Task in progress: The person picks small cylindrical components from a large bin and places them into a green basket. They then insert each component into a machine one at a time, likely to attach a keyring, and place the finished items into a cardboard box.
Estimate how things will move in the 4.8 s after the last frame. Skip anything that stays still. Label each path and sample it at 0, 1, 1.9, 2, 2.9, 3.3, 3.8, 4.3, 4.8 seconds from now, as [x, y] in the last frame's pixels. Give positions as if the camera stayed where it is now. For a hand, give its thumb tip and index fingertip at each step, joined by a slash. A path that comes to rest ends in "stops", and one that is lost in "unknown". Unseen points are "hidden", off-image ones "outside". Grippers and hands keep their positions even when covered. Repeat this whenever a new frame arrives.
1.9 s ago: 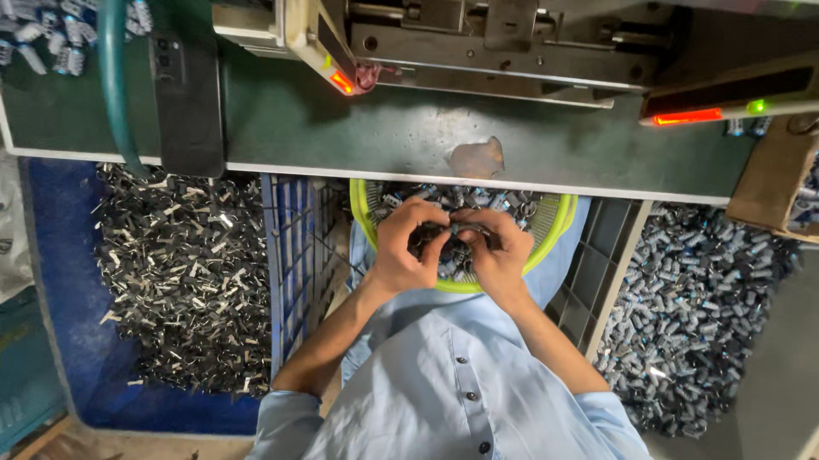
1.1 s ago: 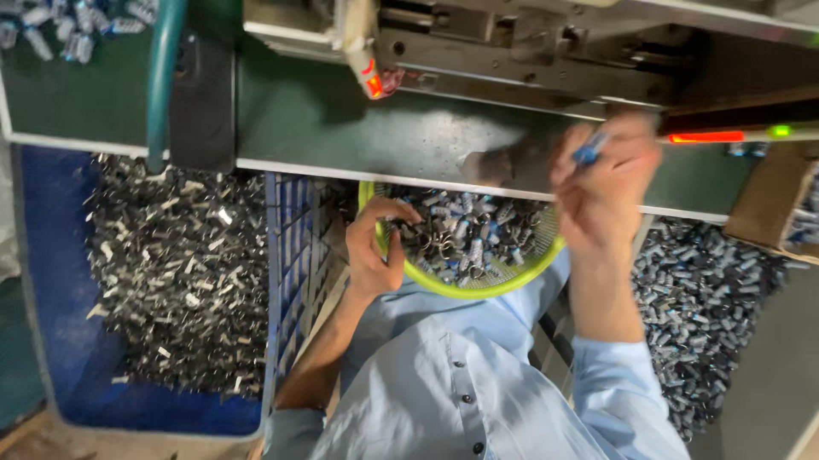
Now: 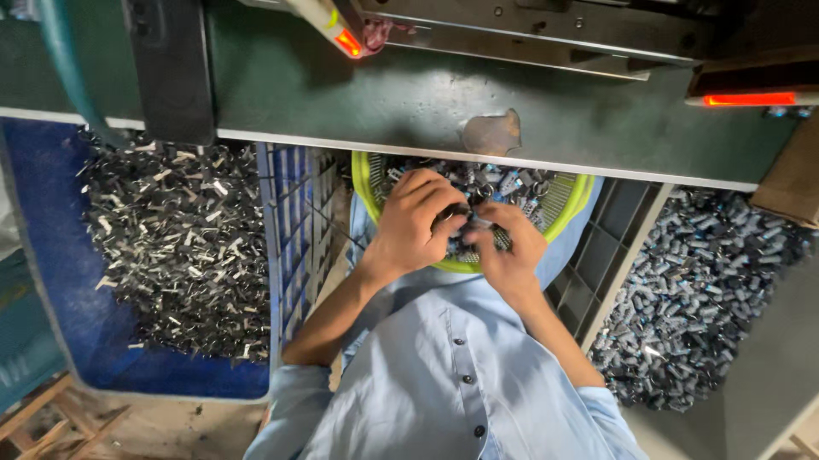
grey cylindrical component with blue tip: hidden hidden hidden hidden [474, 201] [467, 189] [465, 207] [515, 195] hidden
left hand: [459, 220]/[457, 205] [161, 328]/[178, 330] [413, 209]/[427, 190] [415, 207]/[425, 199] [454, 217]/[440, 209] [458, 204]/[445, 201] [452, 214]/[432, 186] [447, 219]/[427, 194] [430, 205]/[402, 178]
right hand: [473, 223]/[487, 212] [616, 4]/outside [444, 220]/[449, 199] [436, 219]/[435, 204] [487, 193]/[505, 190] [476, 211]/[500, 176] [477, 214]/[480, 211] [522, 182]/[530, 202] outside

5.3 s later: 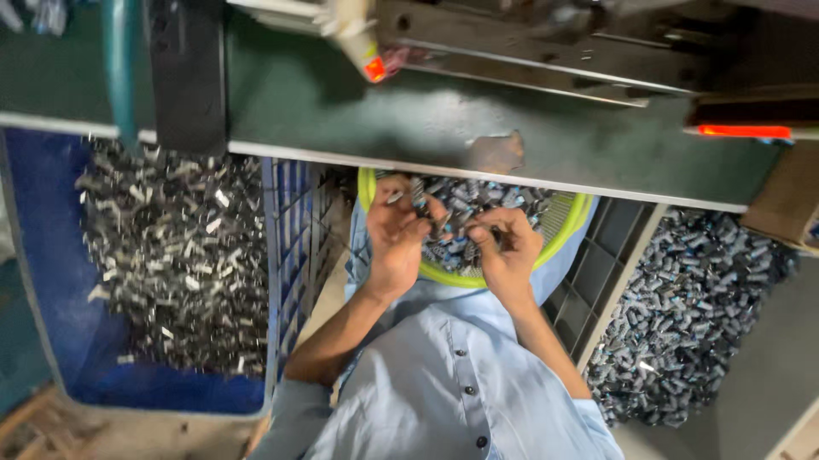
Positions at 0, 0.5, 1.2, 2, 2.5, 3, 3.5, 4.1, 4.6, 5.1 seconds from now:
grey cylindrical component with blue tip: hidden hidden [489, 230] [452, 242] [491, 237] [478, 233] hidden hidden hidden hidden
left hand: [429, 224]/[411, 191] [444, 233]/[417, 203] [473, 250]/[479, 239] [418, 223]/[447, 227] [468, 243]/[466, 233] [460, 258]/[470, 243] [264, 270]/[277, 268] [456, 250]/[451, 227] [454, 248]/[457, 240] [461, 253]/[458, 245]
right hand: [470, 226]/[482, 212] [498, 224]/[507, 218] [485, 233]/[507, 224] [460, 248]/[467, 224] [490, 234]/[508, 227] [476, 236]/[495, 234] [470, 235]/[485, 234] [461, 240]/[467, 238] [470, 263]/[488, 236] [478, 251]/[502, 242]

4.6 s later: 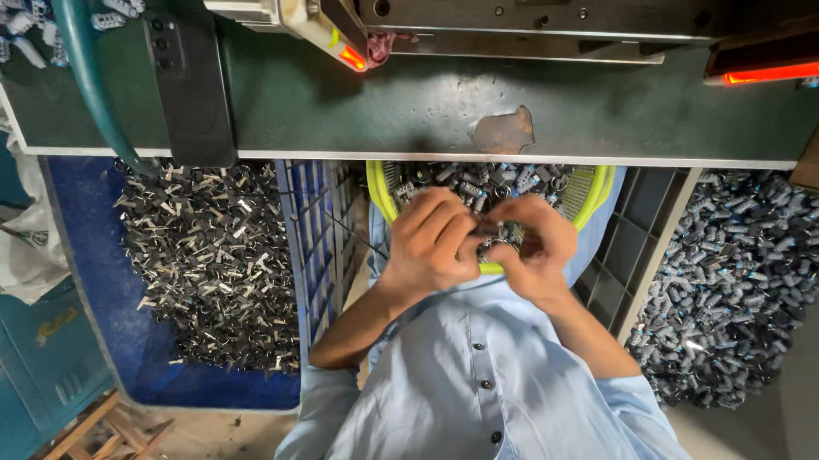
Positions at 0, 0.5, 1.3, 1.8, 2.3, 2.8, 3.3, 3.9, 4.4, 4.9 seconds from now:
grey cylindrical component with blue tip: hidden hidden hidden hidden [521, 211] outside outside outside hidden hidden
grey cylindrical component with blue tip: hidden hidden hidden hidden hidden hidden hidden [496, 217] [565, 129] hidden
left hand: [467, 232]/[468, 223] [476, 237]/[471, 229] [416, 250]/[417, 237] [463, 228]/[471, 208] [480, 248]/[477, 243] [448, 230]/[461, 232] [433, 228]/[444, 233] [481, 229]/[476, 217] [400, 243]/[410, 242] [466, 208]/[475, 188]
right hand: [486, 246]/[503, 217] [495, 234]/[520, 222] [472, 230]/[484, 213] [479, 234]/[490, 217] [507, 215]/[540, 205] [597, 38]/outside [472, 213]/[476, 174] [500, 215]/[523, 206] [558, 116]/[589, 122] outside/[559, 1]

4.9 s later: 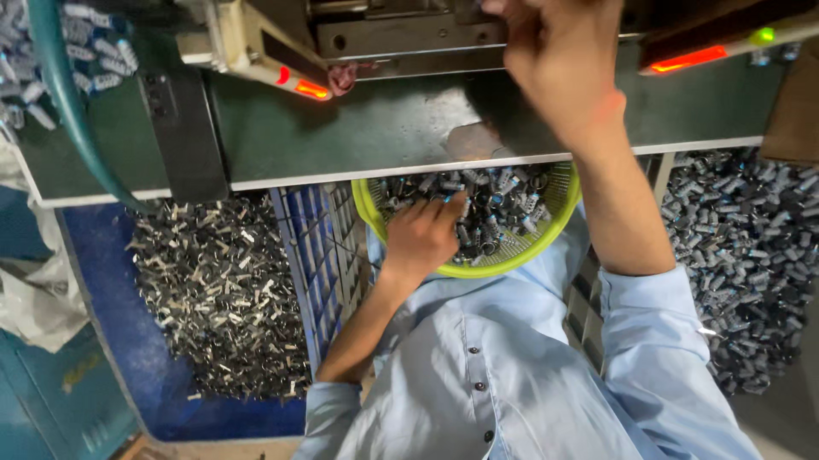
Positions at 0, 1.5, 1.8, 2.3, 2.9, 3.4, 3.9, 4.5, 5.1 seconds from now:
grey cylindrical component with blue tip: hidden hidden hidden hidden hidden [466, 208] [529, 99] outside hidden
left hand: [453, 216]/[459, 196] [397, 243]/[413, 243] [446, 213]/[440, 204] [450, 213]/[467, 181] [442, 222]/[445, 208] [453, 224]/[449, 215] [429, 202]/[429, 197] [411, 203]/[418, 208] [444, 210]/[444, 198]
right hand: [521, 11]/[500, 15] [531, 118]/[563, 105] outside [483, 180]/[477, 162] [470, 216]/[460, 207] [472, 209]/[479, 197] [534, 97]/[559, 86] [472, 158]/[464, 141] [469, 201]/[479, 182]

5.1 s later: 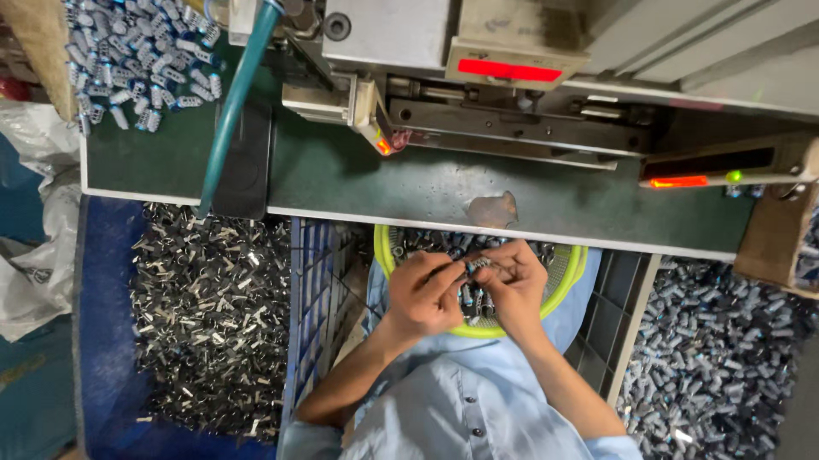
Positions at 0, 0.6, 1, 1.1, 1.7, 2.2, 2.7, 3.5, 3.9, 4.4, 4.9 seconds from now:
grey cylindrical component with blue tip: [479, 264] [566, 166] [527, 100] [526, 104] [509, 109] hidden hidden hidden hidden hidden hidden
grey cylindrical component with blue tip: hidden hidden hidden hidden hidden [494, 277] [509, 251] [534, 105] [534, 105] hidden hidden
grey cylindrical component with blue tip: hidden hidden hidden hidden hidden hidden hidden hidden [479, 274] [541, 230] hidden
left hand: [457, 275]/[460, 264] [412, 293]/[421, 286] [461, 291]/[460, 282] [470, 283]/[462, 277] [479, 286]/[475, 279] [480, 282]/[476, 275] [465, 312]/[469, 302] [442, 274]/[446, 285] [457, 281]/[460, 272] [413, 311]/[416, 305] [484, 290]/[495, 279]
right hand: [477, 271]/[489, 255] [551, 162]/[554, 155] [551, 105]/[532, 99] [559, 140]/[539, 128] [508, 284]/[508, 272] [495, 282]/[515, 277] [505, 254]/[531, 248] [465, 265]/[469, 246] [486, 282]/[499, 263] [526, 229]/[556, 226] unknown

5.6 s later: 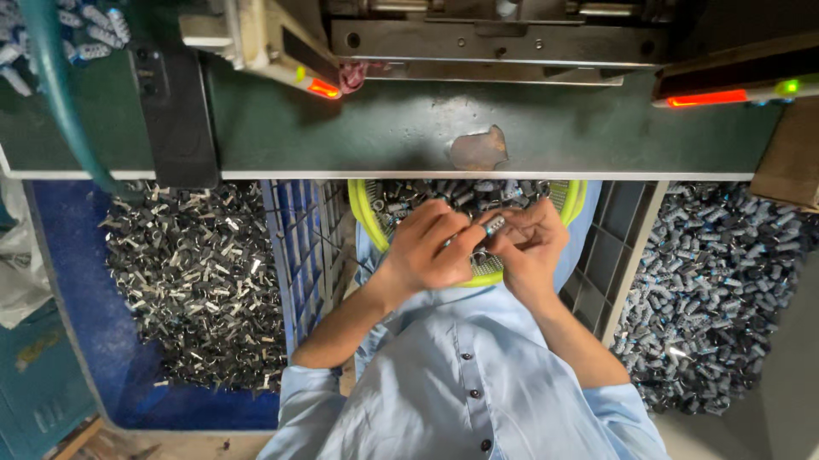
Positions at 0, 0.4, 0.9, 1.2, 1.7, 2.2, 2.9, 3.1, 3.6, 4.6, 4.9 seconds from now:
grey cylindrical component with blue tip: [493, 225] [531, 145] [509, 2] [509, 2] hidden hidden hidden hidden hidden hidden hidden
grey cylindrical component with blue tip: hidden hidden hidden [451, 219] [482, 212] hidden hidden hidden hidden hidden hidden
grey cylindrical component with blue tip: hidden hidden hidden hidden hidden hidden hidden [482, 228] [549, 129] [513, 12] [513, 12]
left hand: [467, 235]/[479, 227] [435, 221]/[439, 216] [396, 229]/[417, 243] [442, 226]/[430, 211] [363, 320]/[376, 295] [426, 237]/[429, 234] [481, 228]/[481, 220] [465, 235]/[464, 227] [430, 222]/[439, 211] [448, 225]/[448, 215] [418, 286]/[424, 260]
right hand: [498, 233]/[518, 220] [526, 144]/[565, 136] [495, 150]/[501, 124] [472, 220]/[475, 213] [485, 207]/[495, 195] [544, 14]/[527, 20] [518, 225]/[524, 208] [489, 229]/[495, 217] [545, 129]/[583, 131] [479, 224]/[494, 208] [480, 206]/[494, 203]

